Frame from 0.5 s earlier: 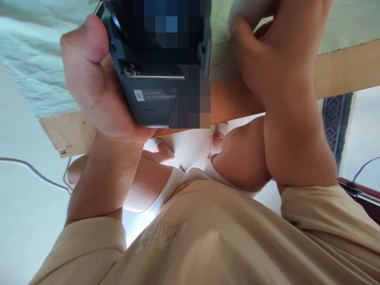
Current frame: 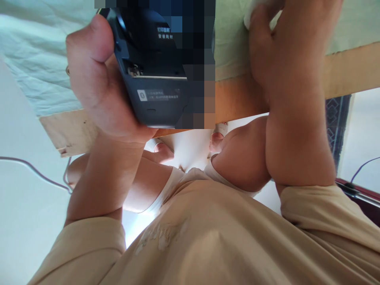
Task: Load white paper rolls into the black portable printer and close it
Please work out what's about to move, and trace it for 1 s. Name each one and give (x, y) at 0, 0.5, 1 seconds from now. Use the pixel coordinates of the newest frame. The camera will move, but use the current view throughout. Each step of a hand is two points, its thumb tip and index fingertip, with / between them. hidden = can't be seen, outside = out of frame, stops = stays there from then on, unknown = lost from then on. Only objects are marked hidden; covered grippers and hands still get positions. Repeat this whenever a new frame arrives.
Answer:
black portable printer: (161, 65) (155, 63) (147, 60)
white paper roll: (255, 12) (259, 12) (264, 12)

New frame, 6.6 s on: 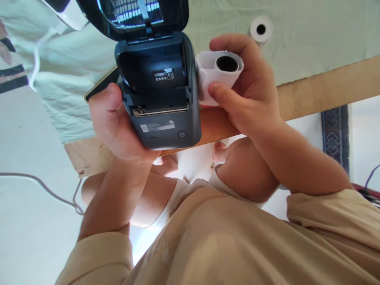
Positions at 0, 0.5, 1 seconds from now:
white paper roll with loose end: (218, 76) (221, 87) (239, 80)
right hand: (212, 87)/(210, 51) (212, 100)/(215, 71) (226, 99)/(234, 72)

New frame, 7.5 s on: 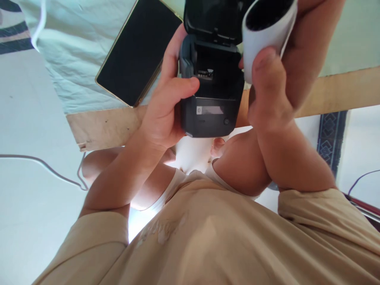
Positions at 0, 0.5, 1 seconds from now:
white paper roll with loose end: hidden (220, 57) (215, 66)
left hand: (196, 76)/(198, 26) (204, 67)/(202, 48) (193, 61)/(206, 25)

